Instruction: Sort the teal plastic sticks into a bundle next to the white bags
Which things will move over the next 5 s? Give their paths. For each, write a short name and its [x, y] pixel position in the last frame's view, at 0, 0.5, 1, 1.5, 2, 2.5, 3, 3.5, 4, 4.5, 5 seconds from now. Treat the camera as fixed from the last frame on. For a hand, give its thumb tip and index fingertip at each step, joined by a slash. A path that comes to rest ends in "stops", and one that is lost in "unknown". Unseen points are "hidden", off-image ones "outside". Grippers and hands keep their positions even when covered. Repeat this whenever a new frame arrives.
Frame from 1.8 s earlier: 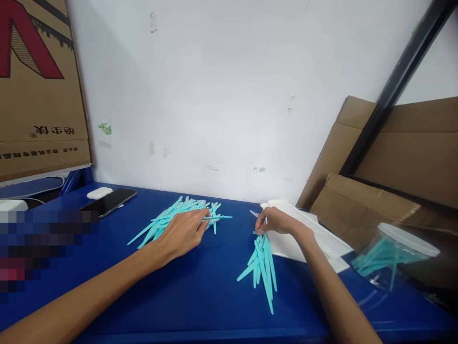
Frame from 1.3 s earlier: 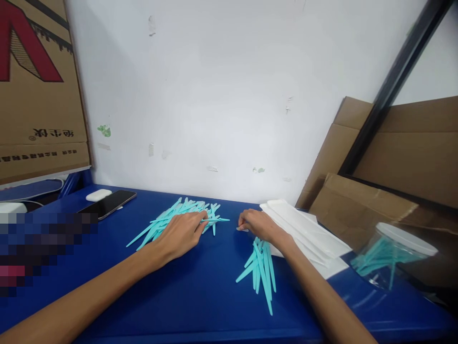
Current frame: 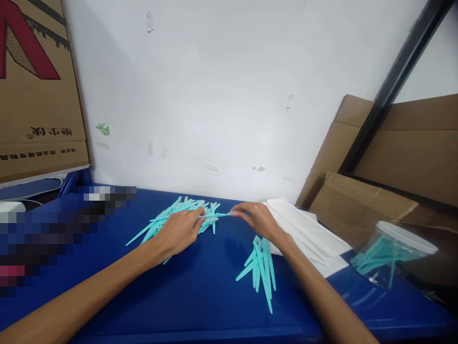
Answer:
teal plastic stick: [265, 278] [265, 278] [265, 278] [265, 278] [260, 273] [214, 229] [208, 222] [208, 217] [209, 217] [208, 221] hidden
small clear cap: hidden hidden hidden hidden hidden hidden [259, 228] [241, 208] [229, 210] [226, 217] hidden
left hand: [204, 217]/[203, 222] [207, 218]/[207, 223] [204, 216]/[203, 219] [193, 212]/[190, 214] [198, 210]/[196, 216] [216, 236]/[216, 229] [206, 221]/[201, 226] [206, 220]/[201, 229] [205, 217]/[200, 229] [207, 221]/[204, 230] [197, 210]/[193, 218]
right hand: [234, 213]/[232, 213] [229, 215]/[226, 218] [228, 217]/[225, 214] [255, 246]/[251, 234] [250, 245]/[253, 239] [233, 210]/[238, 212] [260, 230]/[258, 227] [243, 211]/[238, 206] [232, 208]/[234, 209] [228, 216]/[230, 218] [249, 239]/[241, 231]

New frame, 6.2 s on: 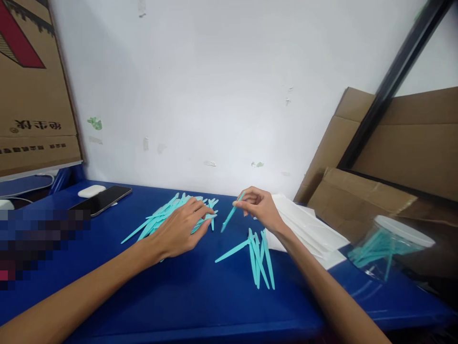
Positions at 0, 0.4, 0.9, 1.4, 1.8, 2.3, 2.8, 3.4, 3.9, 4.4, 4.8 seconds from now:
teal plastic stick: [231, 213] [220, 202] [196, 206] [194, 204] [196, 197] [199, 216] [204, 218] [205, 218] [205, 219] [201, 220] [198, 219]
small clear cap: hidden hidden [257, 218] [243, 206] [227, 208] [224, 212] [222, 213] [221, 213] [219, 214] [215, 216] [213, 215]
left hand: [209, 222]/[214, 217] [205, 212]/[209, 205] [203, 209]/[204, 205] [199, 207]/[198, 204] [198, 202]/[205, 194] [207, 215]/[212, 208] [208, 219]/[217, 211] [208, 219]/[219, 212] [209, 219]/[217, 213] [210, 221]/[213, 214] [207, 218]/[206, 216]
right hand: [236, 203]/[241, 201] [239, 205]/[239, 202] [257, 218]/[257, 218] [244, 204]/[242, 205] [231, 210]/[227, 208] [226, 212]/[224, 209] [224, 215]/[221, 211] [223, 215]/[222, 211] [219, 222]/[215, 212] [223, 216]/[219, 215] [255, 216]/[253, 212]

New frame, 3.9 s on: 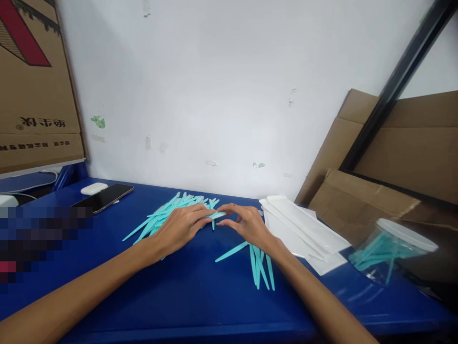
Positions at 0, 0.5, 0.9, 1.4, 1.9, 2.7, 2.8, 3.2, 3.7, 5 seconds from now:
teal plastic stick: [234, 250] [234, 250] [234, 250] [234, 250] [234, 250] [234, 250] [234, 250] [233, 242] [232, 241] [219, 207]
stack of white bags: [306, 232] [306, 232] [306, 232] [311, 230] [316, 231] stops
small clear cap: hidden hidden hidden hidden [269, 226] [269, 224] [268, 223] [257, 200] [251, 200] [240, 206]
left hand: [211, 219]/[218, 213] [211, 220]/[214, 214] [209, 218]/[208, 215] [210, 218]/[210, 212] [202, 214]/[206, 208] [207, 221]/[212, 215] [219, 239]/[225, 227] [215, 244]/[216, 249] [209, 243]/[214, 243] [186, 217]/[198, 214]
right hand: [220, 222]/[217, 211] [224, 216]/[220, 214] [256, 216]/[254, 212] [271, 217]/[264, 213] [283, 216]/[275, 211] [273, 228]/[271, 226] [272, 226]/[270, 224] [257, 205]/[258, 205] [251, 202]/[251, 203] [242, 207]/[241, 208]

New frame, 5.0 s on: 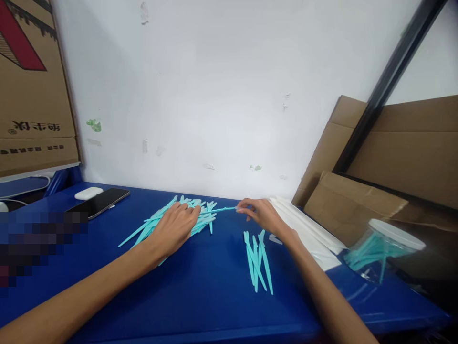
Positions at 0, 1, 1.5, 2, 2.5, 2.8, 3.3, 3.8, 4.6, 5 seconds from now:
teal plastic stick: [216, 210] [212, 215] [210, 217] [204, 213] hidden hidden hidden hidden hidden hidden
teal plastic stick: [256, 265] [256, 265] [256, 265] [256, 265] [256, 265] [257, 260] [235, 228] [216, 214] [207, 221] [208, 222]
small clear cap: [238, 208] [228, 215] [226, 216] [219, 210] hidden hidden hidden hidden hidden hidden
left hand: [183, 220]/[195, 217] [188, 220]/[202, 218] [188, 220]/[201, 220] [196, 218]/[197, 221] [184, 214]/[181, 221] [190, 212]/[185, 216] [206, 221]/[204, 225] [208, 225]/[208, 225] [203, 225]/[212, 218] [204, 226]/[213, 219]
right hand: [239, 210]/[238, 211] [228, 217]/[226, 218] [228, 217]/[224, 216] [231, 214]/[229, 206] [247, 238]/[246, 230] [242, 237]/[245, 233] [240, 205]/[239, 203] [229, 206]/[233, 207] [265, 235]/[263, 227] [274, 244]/[273, 232]

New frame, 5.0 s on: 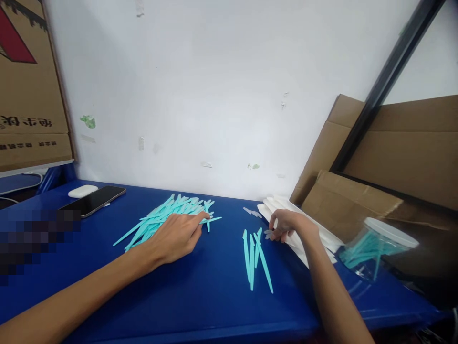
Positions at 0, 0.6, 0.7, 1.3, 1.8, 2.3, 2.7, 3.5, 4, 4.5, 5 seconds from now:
small clear cap: [268, 232] [263, 228] [262, 228] [246, 218] [232, 209] [219, 217] [219, 217] [217, 215] [217, 214] [219, 212] [216, 220]
small clear cap: [273, 239] [267, 235] [266, 235] [250, 226] [234, 216] hidden hidden hidden hidden [223, 219] hidden
left hand: [201, 224]/[210, 218] [201, 226]/[210, 220] [201, 226]/[210, 220] [201, 226]/[209, 223] [206, 225]/[206, 230] [206, 224]/[211, 218] stops
right hand: [271, 242]/[270, 231] [264, 235]/[270, 238] [264, 235]/[270, 238] [248, 220]/[250, 223] [232, 212]/[232, 215] [224, 220]/[218, 218] [223, 219]/[219, 216] [223, 218]/[218, 214] [223, 216]/[219, 214] [227, 215]/[223, 220] [224, 220]/[225, 226]

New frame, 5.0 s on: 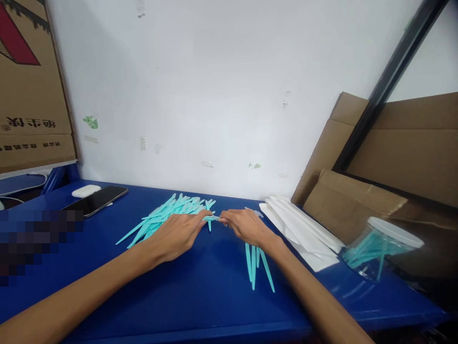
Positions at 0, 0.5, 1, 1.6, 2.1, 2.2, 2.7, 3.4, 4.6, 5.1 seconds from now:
teal plastic stick: [266, 264] [266, 264] [266, 264] [266, 264] [266, 264] [264, 263] [264, 264] [239, 222] [201, 215] [201, 217]
small clear cap: hidden hidden hidden [246, 227] [246, 227] [246, 227] [246, 227] [246, 227] [236, 221] [224, 215]
left hand: [205, 222]/[212, 215] [209, 228]/[212, 223] [202, 213]/[204, 212] [196, 209]/[200, 203] [187, 209]/[190, 207] [186, 210]/[189, 209] [185, 215]/[189, 211] [201, 217]/[205, 213] [198, 218]/[205, 213] [191, 220]/[207, 212]
right hand: [225, 220]/[226, 226] [218, 224]/[221, 229] [232, 208]/[227, 209] [242, 200]/[238, 200] [255, 226]/[260, 228] [254, 233]/[259, 232] [247, 237]/[256, 236] [247, 196]/[247, 195] [241, 222]/[242, 226] [228, 216]/[230, 216]

